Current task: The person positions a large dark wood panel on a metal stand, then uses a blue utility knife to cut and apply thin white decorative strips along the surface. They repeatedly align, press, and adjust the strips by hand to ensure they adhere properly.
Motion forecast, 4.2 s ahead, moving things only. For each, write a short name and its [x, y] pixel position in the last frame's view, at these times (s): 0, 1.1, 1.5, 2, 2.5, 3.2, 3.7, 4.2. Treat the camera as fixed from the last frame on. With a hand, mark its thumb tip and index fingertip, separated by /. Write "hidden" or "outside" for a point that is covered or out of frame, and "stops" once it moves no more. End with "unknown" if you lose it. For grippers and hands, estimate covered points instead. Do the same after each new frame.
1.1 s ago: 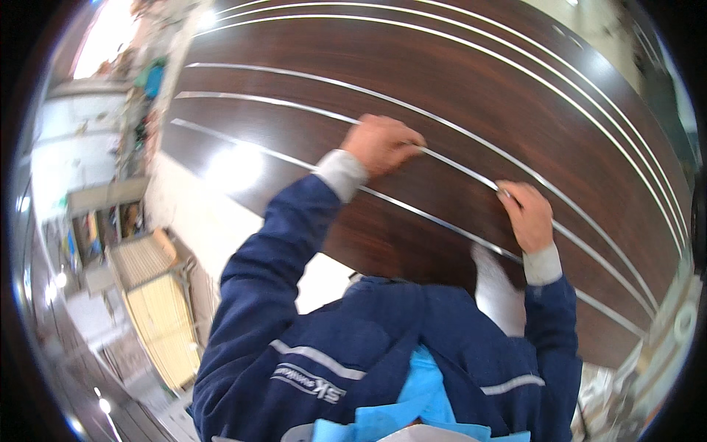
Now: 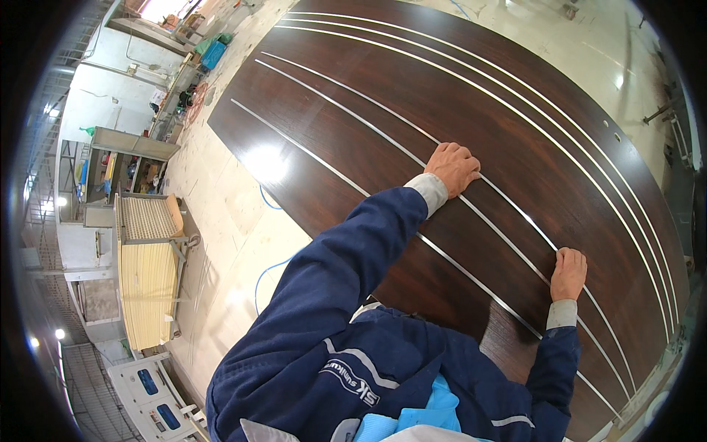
thin silvery-white decorative strip: [506, 198] [479, 212] [473, 203] stops
thin silvery-white decorative strip: [495, 229] [475, 228] [483, 229] [463, 215] [463, 215] [463, 215] [463, 215] [464, 226]
thin silvery-white decorative strip: [465, 272] [465, 272] [465, 272] [485, 267] [473, 242] [451, 231] [459, 228] [457, 233]
left hand: [479, 175]/[477, 168] [439, 194]/[444, 157] [424, 185]/[426, 153] [404, 237]/[408, 201] [394, 206]/[398, 176] [412, 224]/[406, 189] [425, 222]/[417, 184] [429, 221]/[421, 181]
right hand: [561, 255]/[563, 252] [500, 268]/[533, 249] [497, 283]/[518, 269] [520, 303]/[524, 300] [504, 290]/[513, 284] [516, 291]/[519, 287] [514, 295]/[526, 283] [497, 297]/[516, 278]

